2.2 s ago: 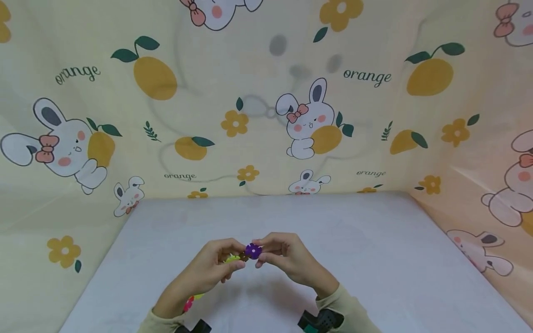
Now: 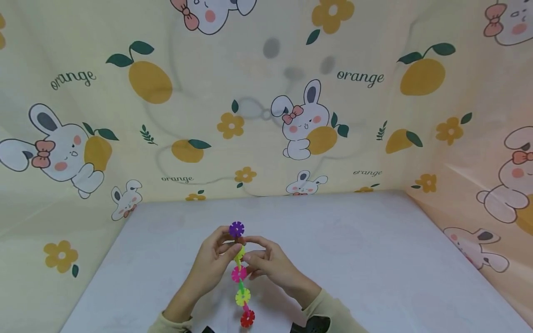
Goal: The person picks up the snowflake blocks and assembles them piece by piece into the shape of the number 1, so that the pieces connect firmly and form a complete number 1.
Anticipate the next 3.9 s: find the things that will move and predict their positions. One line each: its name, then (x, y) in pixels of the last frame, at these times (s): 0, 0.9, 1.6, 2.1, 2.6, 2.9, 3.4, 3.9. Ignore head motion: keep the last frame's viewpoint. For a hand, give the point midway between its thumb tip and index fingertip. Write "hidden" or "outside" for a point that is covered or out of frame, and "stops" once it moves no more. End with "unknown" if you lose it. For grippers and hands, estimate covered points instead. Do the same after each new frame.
multicolored snowflake block chain: (240, 274) (250, 263) (263, 246) (265, 248) (265, 253) (264, 258) (265, 265) (264, 269)
left hand: (247, 238) (251, 234) (264, 260) (266, 263) (265, 268) (267, 273) (269, 280) (267, 278)
right hand: (247, 246) (253, 245) (269, 232) (271, 233) (270, 238) (270, 242) (269, 248) (270, 248)

